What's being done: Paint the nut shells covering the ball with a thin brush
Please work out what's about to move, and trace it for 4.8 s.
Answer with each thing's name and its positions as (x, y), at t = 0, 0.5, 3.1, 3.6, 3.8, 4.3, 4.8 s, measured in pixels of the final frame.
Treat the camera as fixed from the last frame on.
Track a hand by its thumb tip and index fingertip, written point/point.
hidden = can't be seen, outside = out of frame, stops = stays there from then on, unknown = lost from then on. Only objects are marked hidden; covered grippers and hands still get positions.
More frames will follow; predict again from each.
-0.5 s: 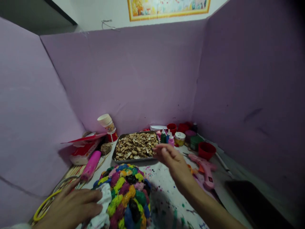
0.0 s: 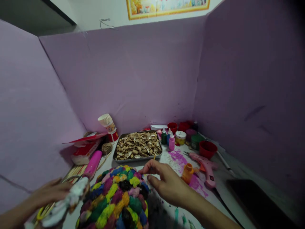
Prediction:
thin paintbrush with blue and orange handle: (149, 159) (150, 160) hidden (162, 180) (154, 183) (150, 187) (154, 181)
ball covered in colorful painted nut shells: (115, 200) (114, 215) hidden hidden hidden (123, 199) (122, 198)
right hand: (149, 178)/(143, 175) (143, 183)/(145, 182) (211, 140)/(210, 150) (209, 147)/(189, 167) (198, 157)/(181, 179) (187, 171)/(176, 192) (188, 168)/(178, 188)

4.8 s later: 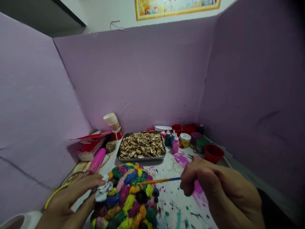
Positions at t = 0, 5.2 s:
right hand: (197, 171)/(184, 190) (201, 158)/(183, 175)

